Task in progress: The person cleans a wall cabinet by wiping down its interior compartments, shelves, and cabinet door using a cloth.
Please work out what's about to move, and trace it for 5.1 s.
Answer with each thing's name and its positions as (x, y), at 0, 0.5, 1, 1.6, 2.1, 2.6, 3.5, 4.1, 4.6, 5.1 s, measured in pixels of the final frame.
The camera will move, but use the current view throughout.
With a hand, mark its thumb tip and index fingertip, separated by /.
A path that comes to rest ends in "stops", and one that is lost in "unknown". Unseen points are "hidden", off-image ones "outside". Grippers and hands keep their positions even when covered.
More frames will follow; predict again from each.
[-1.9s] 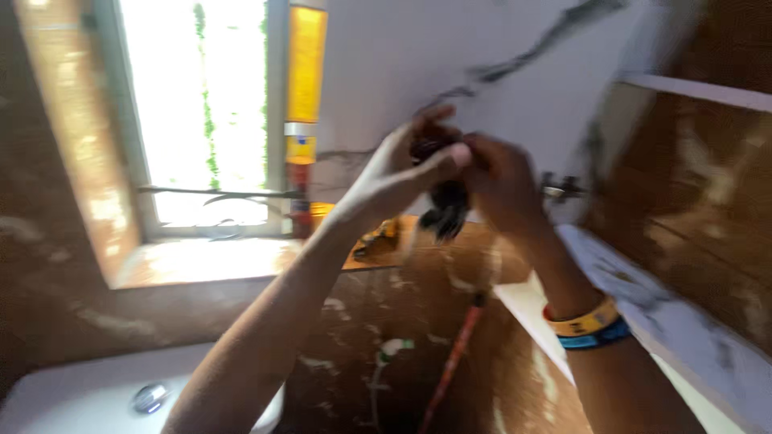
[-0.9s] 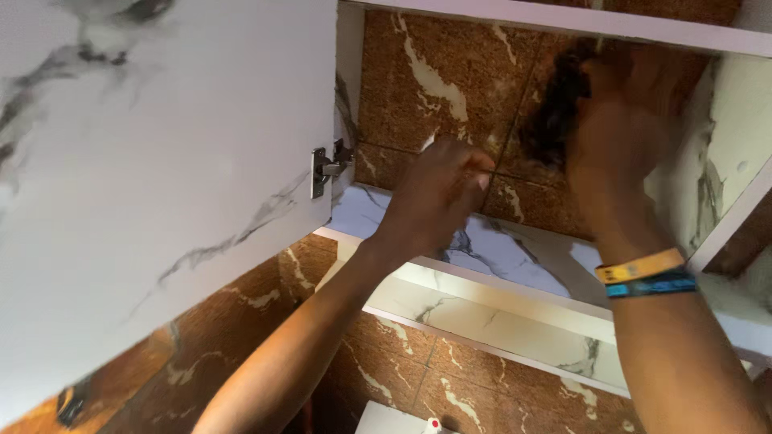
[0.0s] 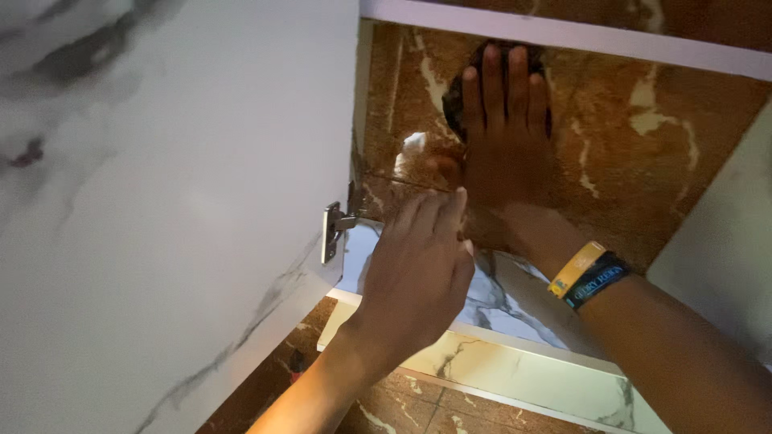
dark plaid cloth: (489, 87) (421, 88) (379, 118) (426, 192) (391, 161) (449, 199) (617, 264) (604, 240) (578, 255) (576, 238)
left hand: (467, 246)/(458, 188) (482, 272)/(469, 216) (456, 301)/(456, 243) (439, 319)/(450, 270) (462, 356)/(472, 308) (522, 397)/(540, 345) (563, 238)/(573, 217) (591, 260)/(561, 223) (559, 227)/(594, 208) (527, 226)/(549, 197)
right hand: (433, 158)/(480, 70) (367, 151)/(383, 61) (391, 170)/(357, 141) (456, 228)/(424, 200) (417, 202)/(383, 185) (483, 238)/(433, 223) (667, 244)/(644, 197) (692, 214)/(656, 199) (653, 259)/(603, 212) (590, 230)/(588, 217)

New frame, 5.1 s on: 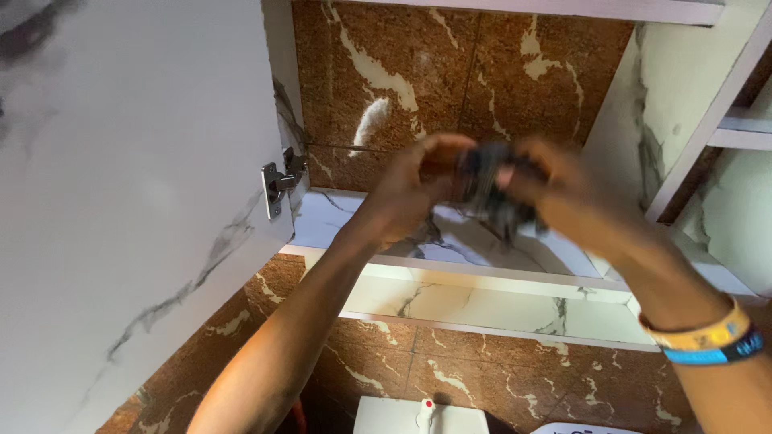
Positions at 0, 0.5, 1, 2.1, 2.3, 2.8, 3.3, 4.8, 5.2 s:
dark plaid cloth: (497, 187) (367, 147) (485, 71) (485, 184) (382, 190) (432, 197) (653, 348) (586, 172) (641, 173)
left hand: (454, 184)/(468, 155) (406, 156)/(399, 111) (443, 190)/(458, 141) (374, 190)/(387, 144) (355, 192)/(363, 142) (409, 183)/(393, 140) (659, 306)/(640, 293) (678, 315)/(730, 274) (688, 318)/(728, 276)
right hand: (506, 177)/(506, 167) (404, 169)/(393, 134) (487, 115)/(481, 68) (492, 195)/(497, 194) (377, 188)/(376, 182) (445, 192)/(429, 168) (675, 346)/(649, 301) (582, 214)/(589, 212) (613, 225)/(614, 224)

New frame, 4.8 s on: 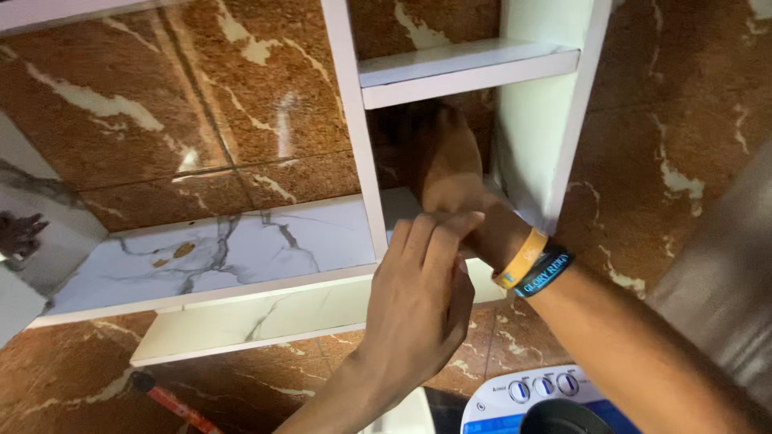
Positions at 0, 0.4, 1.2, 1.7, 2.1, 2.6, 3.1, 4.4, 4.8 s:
dark plaid cloth: (413, 123) (467, 107) (493, 101) (497, 133) outside outside (429, 8) outside outside
left hand: (454, 270)/(473, 215) (464, 270)/(477, 217) (554, 294)/(581, 241) (506, 275)/(535, 215) (448, 174)/(456, 82) (470, 177)/(490, 91) (494, 210)/(529, 131) (228, 152)/(185, 70) (107, 111)/(16, 18)
right hand: (423, 167)/(430, 163) (458, 169)/(461, 166) (455, 143)/(458, 142) (471, 180)/(470, 161) outside outside outside outside outside

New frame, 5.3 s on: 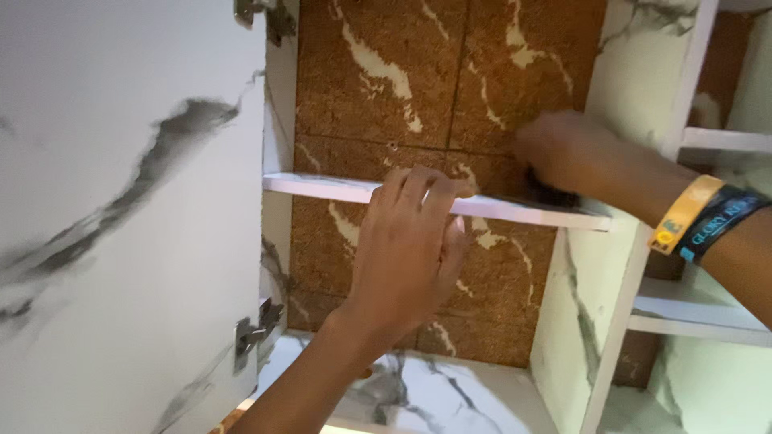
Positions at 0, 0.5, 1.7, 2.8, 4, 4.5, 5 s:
dark plaid cloth: (549, 187) (505, 193) (422, 151) (300, 26) (324, 36) (527, 11) (566, 52)
left hand: (451, 230)/(458, 195) (451, 230)/(454, 199) (434, 257)/(439, 219) (338, 236)/(328, 189) (371, 277)/(372, 238) (437, 215)/(444, 165) (464, 219)/(472, 162)
right hand: (529, 161)/(527, 161) (501, 171)/(493, 173) (471, 166)/(416, 159) (330, 122)/(300, 87) (345, 71)/(334, 41) (489, 71)/(496, 48) (543, 126)/(555, 110)

